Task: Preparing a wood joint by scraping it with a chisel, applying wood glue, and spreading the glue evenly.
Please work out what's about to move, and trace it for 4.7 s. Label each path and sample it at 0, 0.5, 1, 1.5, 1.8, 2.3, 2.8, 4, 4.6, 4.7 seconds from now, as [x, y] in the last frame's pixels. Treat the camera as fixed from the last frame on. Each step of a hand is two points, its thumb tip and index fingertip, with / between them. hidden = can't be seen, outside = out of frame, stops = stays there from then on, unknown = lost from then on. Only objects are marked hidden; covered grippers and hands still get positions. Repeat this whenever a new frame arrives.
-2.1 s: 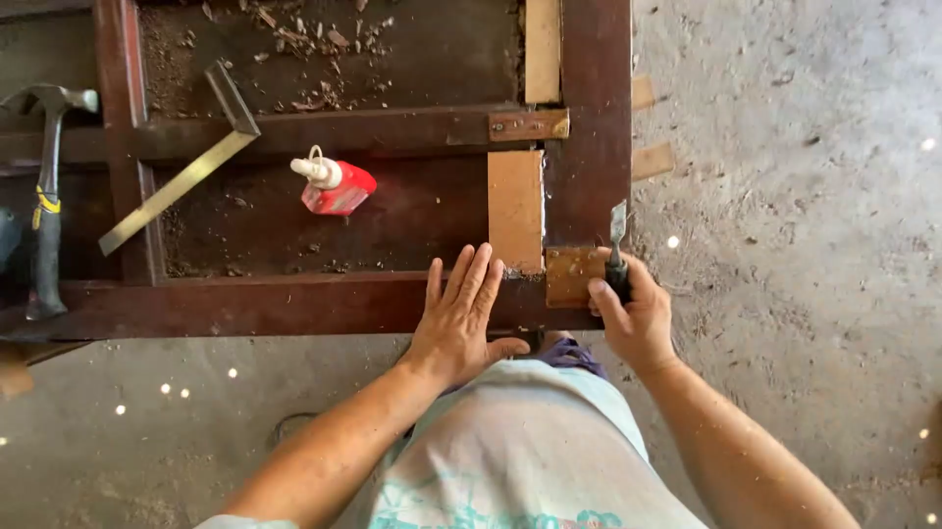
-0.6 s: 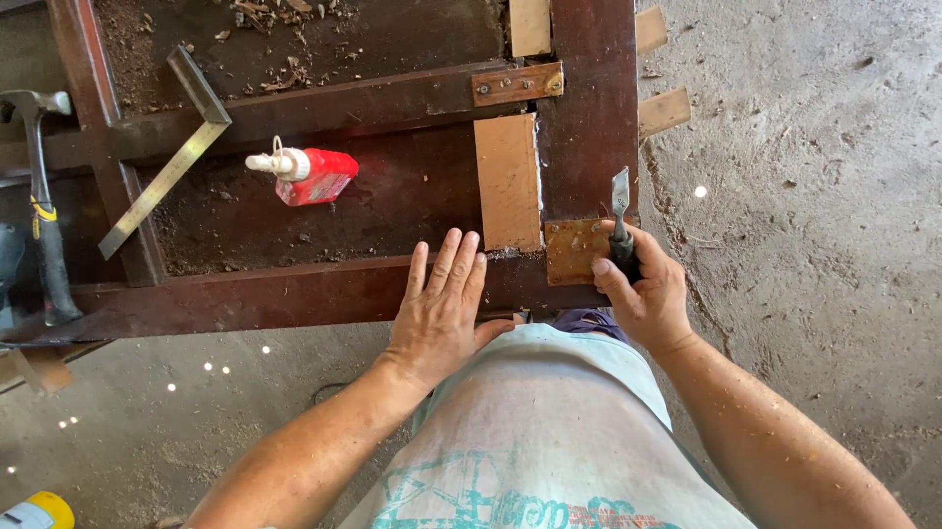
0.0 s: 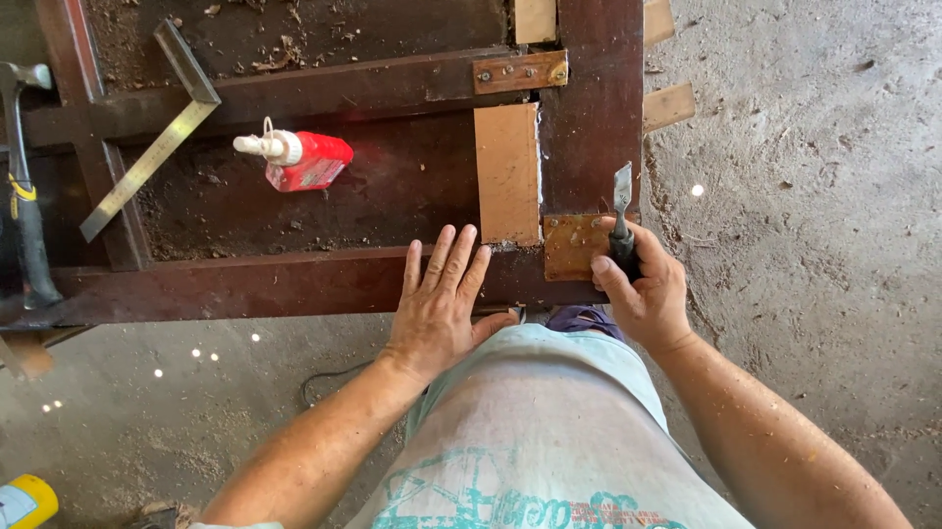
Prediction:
left hand: [517, 327]/[489, 248] [518, 323]/[489, 254] [520, 320]/[497, 252] [534, 320]/[499, 252] [522, 325]/[492, 270] [525, 315]/[489, 249] [518, 311]/[485, 263] [531, 313]/[503, 245] [512, 319]/[486, 254] [517, 321]/[491, 248]

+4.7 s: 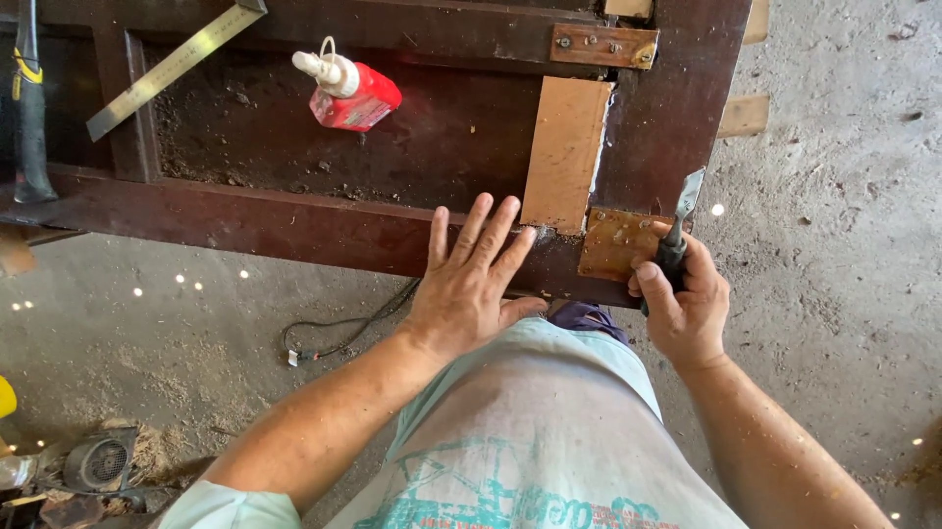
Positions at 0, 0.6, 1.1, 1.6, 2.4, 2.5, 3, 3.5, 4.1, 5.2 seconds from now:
chisel with black handle: [673, 242] [672, 243] [673, 241] [671, 241] [655, 235] stops
left hand: [548, 311]/[534, 230] [540, 304]/[518, 220] [541, 315]/[524, 233] [530, 300]/[496, 284] [495, 324]/[494, 319] [502, 328]/[494, 325] [589, 324]/[567, 258] [596, 314]/[575, 243] [593, 312]/[580, 249] [559, 295]/[538, 247]
right hand: [648, 267]/[659, 232] [648, 266]/[662, 232] [646, 266]/[660, 231] [644, 266]/[656, 231] [636, 265]/[640, 238] [636, 265]/[642, 238] [642, 271]/[649, 237] [641, 270]/[647, 233] stops

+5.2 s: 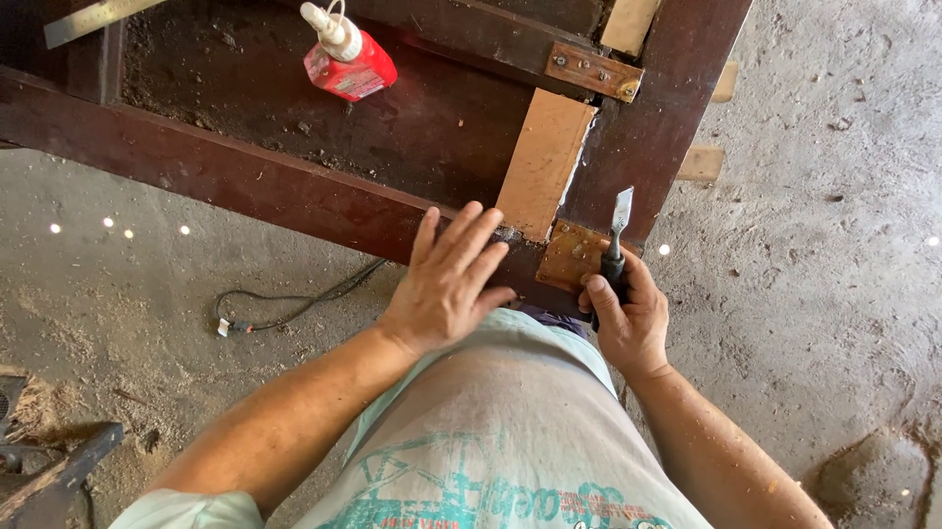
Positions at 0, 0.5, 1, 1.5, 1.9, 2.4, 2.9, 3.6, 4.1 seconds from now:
chisel with black handle: [612, 257] [618, 252] [604, 239] [612, 213] stops
left hand: [516, 295]/[503, 247] [431, 257]/[435, 261] [415, 261]/[420, 263] [385, 228]/[388, 234] [336, 183]/[349, 185] [425, 312]/[444, 295] [315, 336]/[421, 315] [308, 335]/[321, 344] [138, 126]/[133, 113]
right hand: [595, 280]/[606, 248] [597, 270]/[605, 244] [583, 256]/[597, 235] [597, 231]/[620, 204] [621, 221]/[620, 201] [499, 274]/[482, 267] [396, 312]/[373, 278] [438, 304]/[419, 301] [449, 320]/[442, 297]

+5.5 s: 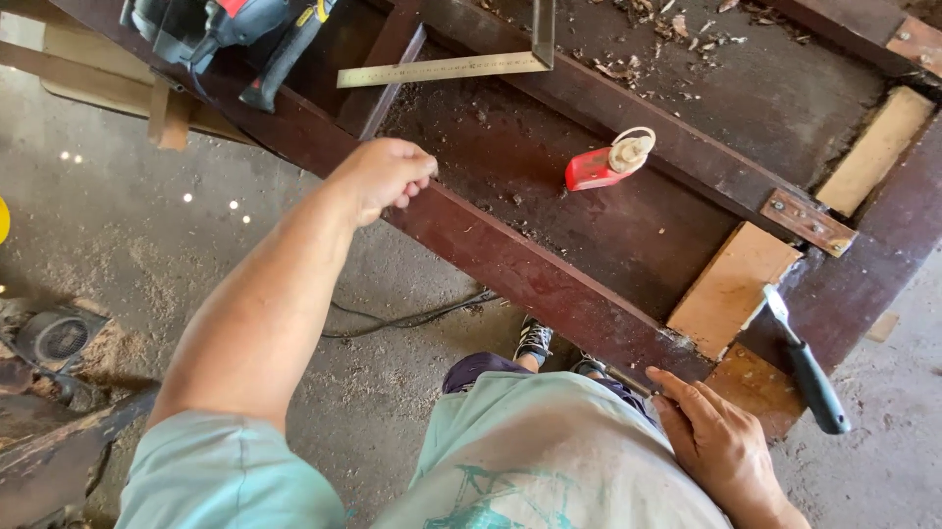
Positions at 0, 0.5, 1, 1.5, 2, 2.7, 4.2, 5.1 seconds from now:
left hand: [430, 167]/[436, 178] [683, 320]/[682, 321] [702, 341]/[704, 340] [700, 339]/[689, 339] [698, 356]/[692, 354] [555, 307]/[555, 306] [417, 148]/[433, 159] [403, 143]/[414, 146]
right hand: [661, 402]/[654, 372] [683, 422]/[680, 405] [704, 425]/[706, 411] [701, 426]/[704, 409] [727, 411]/[749, 365] [669, 378]/[721, 339] [629, 375]/[634, 364] [632, 381]/[638, 368]

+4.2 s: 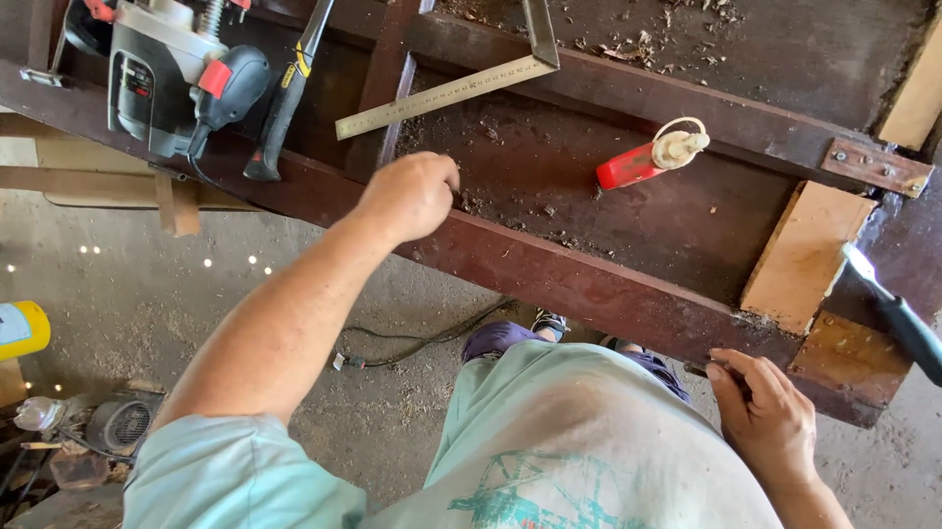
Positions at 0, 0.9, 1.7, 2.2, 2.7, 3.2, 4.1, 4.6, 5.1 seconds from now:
left hand: [440, 187]/[457, 193] [422, 184]/[433, 183] [415, 184]/[422, 171] [438, 188]/[457, 197] [495, 203]/[491, 211] [765, 327]/[764, 330] [774, 311]/[765, 315] [739, 323]/[726, 319] [672, 323]/[667, 316]
right hand: [714, 371]/[716, 357] [719, 376]/[721, 360] [720, 379]/[721, 360] [718, 377]/[721, 359] [724, 382]/[725, 369] [750, 394]/[756, 375] [773, 389]/[780, 373] [772, 383]/[784, 348] [737, 362]/[768, 313]

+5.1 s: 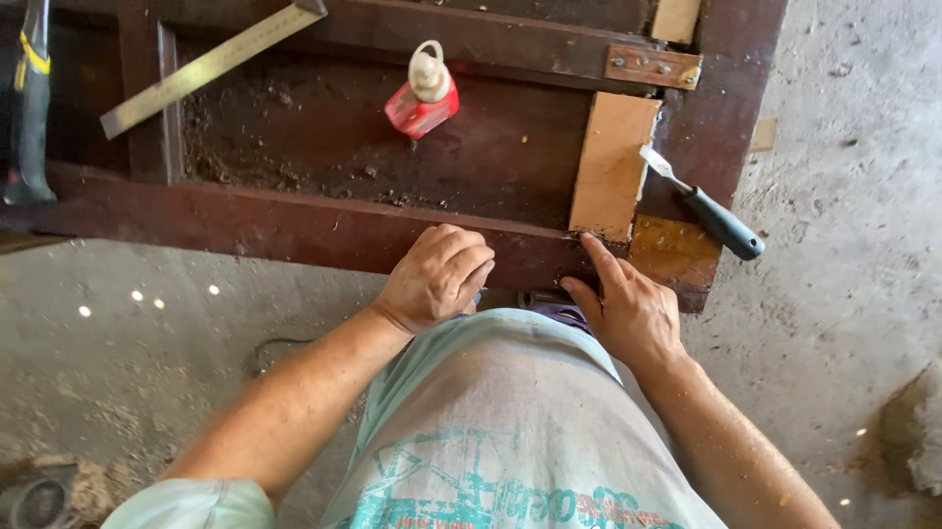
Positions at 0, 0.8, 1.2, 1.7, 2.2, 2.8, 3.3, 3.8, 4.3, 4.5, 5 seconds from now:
left hand: [492, 264]/[490, 258] [499, 268]/[499, 259] [576, 271]/[582, 233] [546, 278]/[549, 242] [249, 195]/[250, 190] [230, 178]/[249, 185] [213, 184]/[193, 176] [201, 175]/[207, 197] [456, 223]/[468, 220] [576, 241]/[580, 240] [617, 240]/[608, 244]
right hand: [571, 286]/[587, 233] [574, 286]/[603, 230] [581, 292]/[593, 260] [581, 294]/[591, 270] [586, 288]/[589, 274] [594, 282]/[597, 269] [597, 280]/[598, 269] [599, 281]/[600, 263] [597, 284]/[599, 273] [604, 282]/[605, 272] [620, 284]/[621, 279]

